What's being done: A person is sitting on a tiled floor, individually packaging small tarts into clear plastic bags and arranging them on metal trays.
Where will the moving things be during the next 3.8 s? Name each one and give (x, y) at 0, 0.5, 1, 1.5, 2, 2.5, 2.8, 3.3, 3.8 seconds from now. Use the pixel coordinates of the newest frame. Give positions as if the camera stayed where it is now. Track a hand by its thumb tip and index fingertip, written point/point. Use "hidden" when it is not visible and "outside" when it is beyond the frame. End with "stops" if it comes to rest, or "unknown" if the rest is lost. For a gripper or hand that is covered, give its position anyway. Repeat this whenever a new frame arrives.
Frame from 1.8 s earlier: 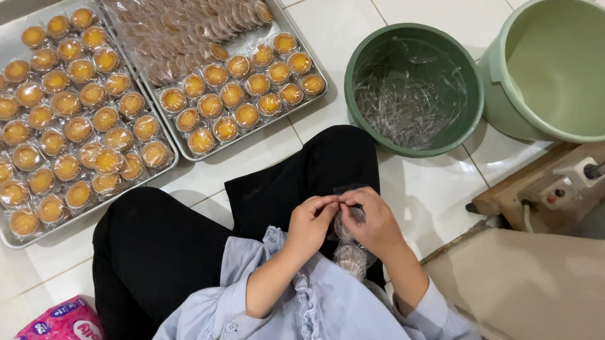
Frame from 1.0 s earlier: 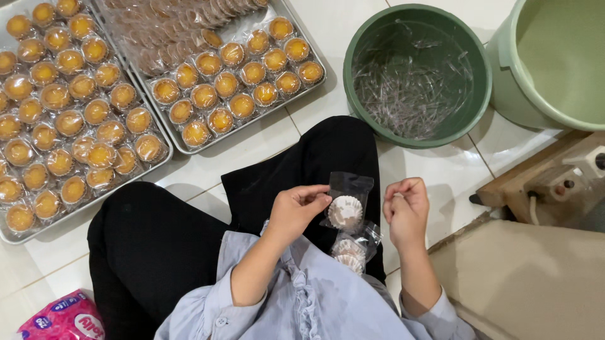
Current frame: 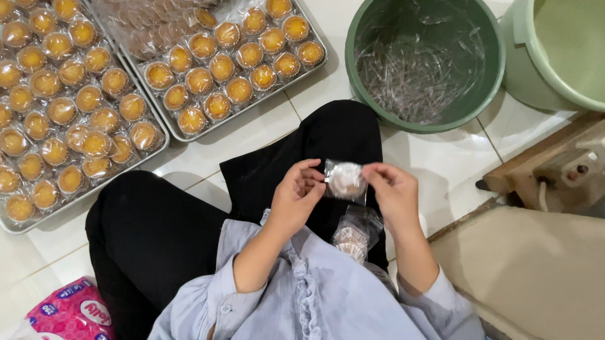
tart in clear plastic bag: (346, 180) (351, 146) (351, 146) (351, 146) (351, 146) (351, 146) (351, 146) (351, 146) hidden
tart in clear plastic bag: (352, 240) (351, 242) (349, 236) (358, 233) (351, 232) (349, 210) (348, 209) (352, 205) (353, 148)
left hand: (324, 189)/(322, 166) (336, 237)/(336, 239) (332, 227)/(338, 214) (340, 227)/(346, 219) (345, 210)/(348, 204) (334, 196)/(332, 187) (330, 192)/(333, 187) (325, 192)/(336, 195) (325, 193)/(322, 175)
right hand: (365, 171)/(364, 166) (372, 215)/(378, 210) (366, 229)/(369, 230) (343, 221)/(351, 227) (363, 196)/(376, 219) (410, 195)/(430, 180) (369, 197)/(382, 185) (379, 191)/(370, 192) (378, 140)/(376, 136)

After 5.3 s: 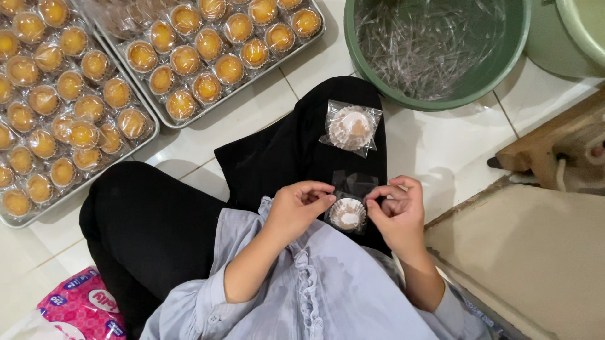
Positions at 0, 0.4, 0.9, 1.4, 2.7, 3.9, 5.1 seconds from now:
tart in clear plastic bag: (347, 213) (348, 210) (351, 187) (351, 126) outside outside (152, 6)
left hand: (331, 200)/(332, 190) (323, 195)/(333, 196) (334, 179)/(329, 160) (338, 117)/(337, 104) (280, 140)/(275, 133) (280, 136)/(278, 128) (315, 162)/(320, 163)
right hand: (373, 205)/(394, 184) (371, 198)/(367, 199) (372, 177)/(374, 172) (379, 147)/(372, 137) outside (149, 6)/outside (357, 163)/(358, 144)

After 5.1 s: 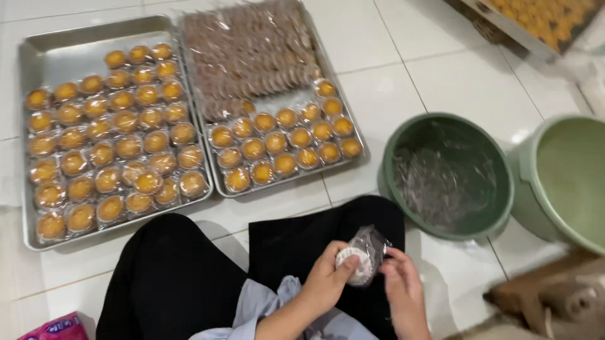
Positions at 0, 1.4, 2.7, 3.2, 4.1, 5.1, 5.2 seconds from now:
tart in clear plastic bag: (355, 264) (371, 291) (374, 296) (373, 287) (370, 283) (377, 241) (377, 241)
tart in clear plastic bag: hidden outside (363, 336) (363, 336) (363, 336) (365, 324) (365, 325)
left hand: (354, 256)/(354, 258) (353, 284)/(353, 273) (369, 272)/(374, 267) (357, 265)/(355, 254) (344, 271)/(355, 273) (361, 304)/(365, 297) (364, 305)/(368, 298)
right hand: (388, 266)/(387, 249) (379, 339)/(379, 322) (378, 266)/(388, 276) (434, 286)/(457, 279) (403, 278)/(392, 278) (378, 311)/(388, 317) (375, 306)/(384, 315)

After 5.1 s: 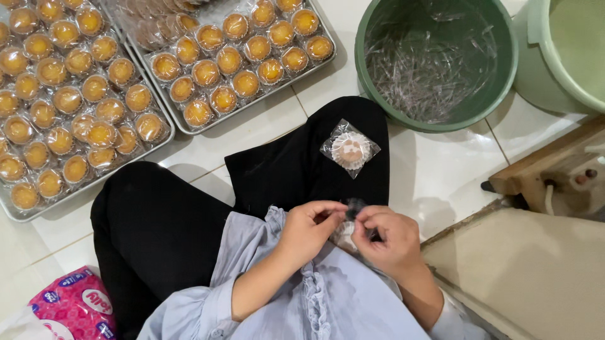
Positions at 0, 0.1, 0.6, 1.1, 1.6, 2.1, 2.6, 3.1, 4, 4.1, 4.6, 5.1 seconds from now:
tart in clear plastic bag: (348, 232) (347, 234) (349, 228) (345, 215) (352, 220) (353, 211) (352, 208) (355, 185) (351, 151) stops
tart in clear plastic bag: (353, 235) (353, 235) (353, 235) (353, 235) (353, 235) (353, 235) (353, 235) (353, 235) (350, 230) (349, 229) (351, 222) (351, 219)
left hand: (342, 215)/(345, 208) (344, 215)/(348, 208) (346, 207)/(354, 196) (339, 190)/(341, 182) (345, 196)/(351, 189) (334, 200)/(333, 189) (327, 194)/(335, 196) (323, 191)/(322, 173) (344, 213)/(352, 207) (344, 211)/(352, 206) (333, 210)/(334, 199) (332, 207)/(337, 204)
right hand: (355, 218)/(366, 222) (352, 214)/(360, 221) (372, 192)/(383, 211) (359, 190)/(370, 191) (372, 182)/(388, 197) (389, 196)/(399, 187) (373, 196)/(369, 197) (374, 175)/(374, 170) (350, 209)/(358, 214) (360, 204)/(372, 219) (399, 214)/(417, 202) (369, 213)/(371, 207)

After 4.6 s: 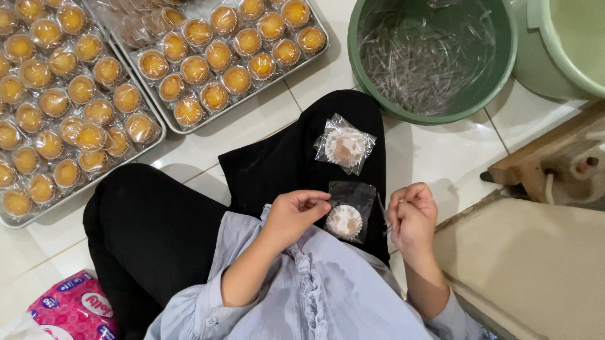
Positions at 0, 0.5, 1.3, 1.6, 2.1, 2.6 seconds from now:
tart in clear plastic bag: (344, 221) (344, 218) (345, 222) (348, 199) (342, 140) (297, 159)
left hand: (327, 208)/(329, 196) (327, 204)/(331, 201) (338, 223)/(327, 192) (342, 198)/(325, 169) (329, 134)/(332, 124) (298, 163)/(296, 151)
right hand: (396, 209)/(414, 196) (365, 209)/(367, 202) (388, 206)/(378, 220) (378, 195)/(365, 204) (369, 139)/(364, 139) (378, 95)/(376, 114)

